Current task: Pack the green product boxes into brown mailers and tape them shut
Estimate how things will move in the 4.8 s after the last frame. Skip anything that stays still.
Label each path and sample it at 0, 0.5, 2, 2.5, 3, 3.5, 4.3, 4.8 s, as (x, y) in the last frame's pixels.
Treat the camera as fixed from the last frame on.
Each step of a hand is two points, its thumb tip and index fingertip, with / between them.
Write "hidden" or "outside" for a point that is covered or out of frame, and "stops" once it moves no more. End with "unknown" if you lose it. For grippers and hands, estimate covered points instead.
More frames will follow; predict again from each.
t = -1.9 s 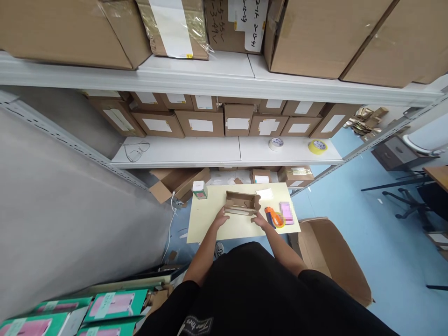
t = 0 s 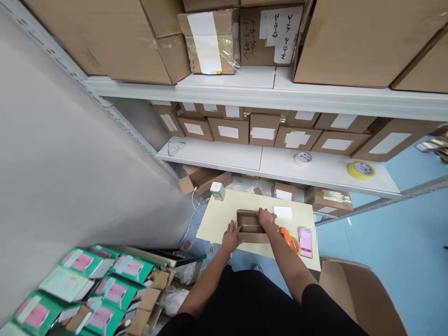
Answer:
brown cardboard mailer box: (252, 226) (243, 238) outside outside outside (184, 308) (243, 218) (241, 216)
white packing padding: hidden hidden hidden outside outside outside (238, 220) hidden
left hand: (243, 241)/(241, 228) (236, 262)/(238, 260) outside outside outside outside (230, 229)/(235, 225) (212, 201)/(211, 189)
right hand: (254, 215)/(258, 211) (245, 224)/(246, 211) outside outside outside (184, 334)/(179, 317) (248, 218)/(250, 207) (217, 194)/(221, 187)

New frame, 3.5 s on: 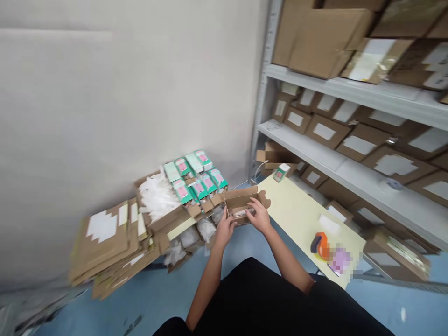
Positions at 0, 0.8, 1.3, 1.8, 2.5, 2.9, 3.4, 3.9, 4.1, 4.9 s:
brown cardboard mailer box: (242, 206) (295, 194) (293, 193) (293, 193) (293, 193) (292, 194) (295, 193) (294, 196) (297, 194) (262, 199)
green product box: (281, 173) (281, 173) (279, 169) (278, 165) (297, 192) (292, 197) (292, 197) (292, 197) (292, 197) (259, 207)
white packing padding: (239, 214) (292, 191) hidden hidden hidden hidden hidden hidden hidden hidden
left hand: (235, 223)/(237, 220) (280, 195)/(285, 195) (276, 170)/(279, 163) (275, 162)/(279, 157) (288, 188)/(290, 178) (284, 198)/(289, 187) (288, 190)/(286, 186) (286, 201)/(285, 195) (282, 200)/(282, 198) (252, 215)/(253, 216)
right hand: (247, 210)/(245, 203) (305, 192)/(310, 187) (284, 167)/(287, 166) (282, 163)/(284, 163) (308, 195)/(313, 196) (308, 201)/(312, 201) (311, 209)/(313, 207) (314, 208)/(316, 206) (313, 202)/(315, 198) (270, 196)/(269, 187)

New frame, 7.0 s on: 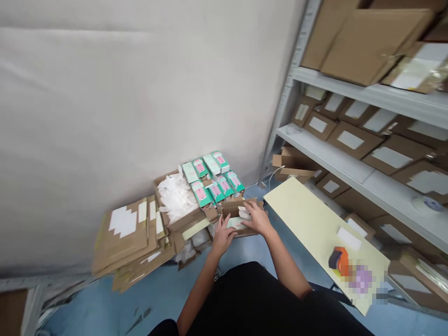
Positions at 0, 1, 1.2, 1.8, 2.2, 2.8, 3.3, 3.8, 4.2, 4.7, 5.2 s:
brown cardboard mailer box: (240, 218) (324, 192) (320, 193) (313, 198) (314, 193) (317, 198) (324, 206) (325, 212) (323, 207) (330, 199) (330, 199)
green product box: (237, 224) (311, 202) (310, 201) (308, 203) (308, 203) hidden hidden hidden hidden hidden hidden
white packing padding: (244, 213) (318, 207) (317, 207) (312, 208) hidden hidden hidden hidden hidden hidden hidden
orange and blue tape dispenser: (340, 261) (340, 261) (340, 261) (340, 261) (340, 261) (340, 261) (338, 253) (336, 246) (325, 214) (328, 217) (336, 205)
left hand: (235, 233)/(236, 233) (304, 205)/(304, 207) (300, 205)/(303, 206) (293, 211)/(301, 203) (300, 198)/(303, 197) (300, 200)/(307, 199) (309, 209)/(309, 204) (310, 211)/(311, 206) (311, 213)/(313, 208) (329, 199)/(330, 201) (350, 189)/(346, 194)
right hand: (245, 220)/(244, 206) (331, 209)/(339, 203) (328, 209)/(336, 204) (324, 220)/(332, 223) (312, 211)/(318, 212) (323, 221)/(332, 220) unknown

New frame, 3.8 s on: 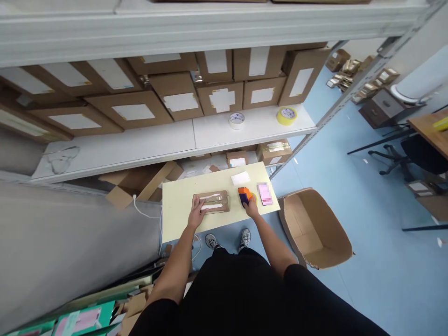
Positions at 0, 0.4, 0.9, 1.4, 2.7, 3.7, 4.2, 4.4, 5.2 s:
brown cardboard mailer box: (211, 203) (205, 205) (191, 215) (191, 215) (191, 215) (191, 215) (191, 215) (191, 215) (209, 206)
orange and blue tape dispenser: (245, 196) (217, 196) (220, 200) (209, 197) (202, 204) (214, 203) (221, 202) stops
left hand: (207, 207)/(205, 199) (209, 209)/(207, 200) (200, 194)/(204, 192) (188, 193)/(195, 194) (177, 198)/(183, 200) (167, 199)/(172, 202) (159, 201)/(162, 203) (166, 202)/(169, 205) (198, 205)/(198, 207)
right hand: (243, 203)/(245, 199) (213, 206)/(216, 201) (211, 210)/(214, 202) (200, 214)/(205, 204) (194, 220)/(196, 213) (202, 215)/(211, 208) (213, 204)/(223, 207) (211, 201)/(221, 204) (209, 200)/(220, 204)

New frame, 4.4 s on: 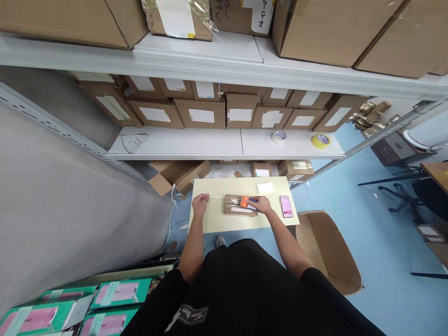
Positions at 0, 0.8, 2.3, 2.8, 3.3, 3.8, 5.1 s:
brown cardboard mailer box: (240, 205) (240, 206) (237, 204) (220, 207) (240, 207) (225, 203) (232, 206)
orange and blue tape dispenser: (247, 203) (245, 204) (261, 204) (226, 205) (263, 210) (245, 206) (252, 209)
left hand: (209, 194)/(209, 197) (225, 203)/(225, 206) (224, 200)/(225, 203) (215, 199)/(213, 196) (235, 200)/(231, 198) (212, 195)/(210, 196) (220, 201)/(219, 201)
right hand: (247, 200)/(253, 206) (244, 200)/(251, 206) (258, 203)/(269, 205) (224, 206)/(234, 204) (265, 210)/(272, 211) (245, 206)/(252, 208) (252, 207)/(261, 209)

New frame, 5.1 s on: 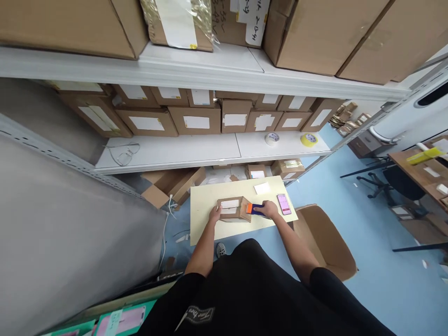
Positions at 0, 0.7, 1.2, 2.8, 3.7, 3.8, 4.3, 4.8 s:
brown cardboard mailer box: (234, 209) (228, 208) (234, 208) (239, 194) stops
orange and blue tape dispenser: (254, 209) (234, 202) (261, 210) (264, 206) stops
white label sheet: (262, 189) (262, 189) (262, 189) (262, 189) (261, 187) (262, 183) (274, 181) (277, 181)
left hand: (221, 205)/(220, 206) (223, 202)/(222, 204) (230, 203)/(227, 205) (231, 203)/(231, 201) unknown
right hand: (255, 208)/(262, 208) (233, 204)/(241, 200) (261, 209)/(268, 208) (253, 199)/(250, 198) (262, 193)/(258, 187) (264, 191)/(262, 184) (284, 177)/(285, 182) (286, 177)/(285, 176)

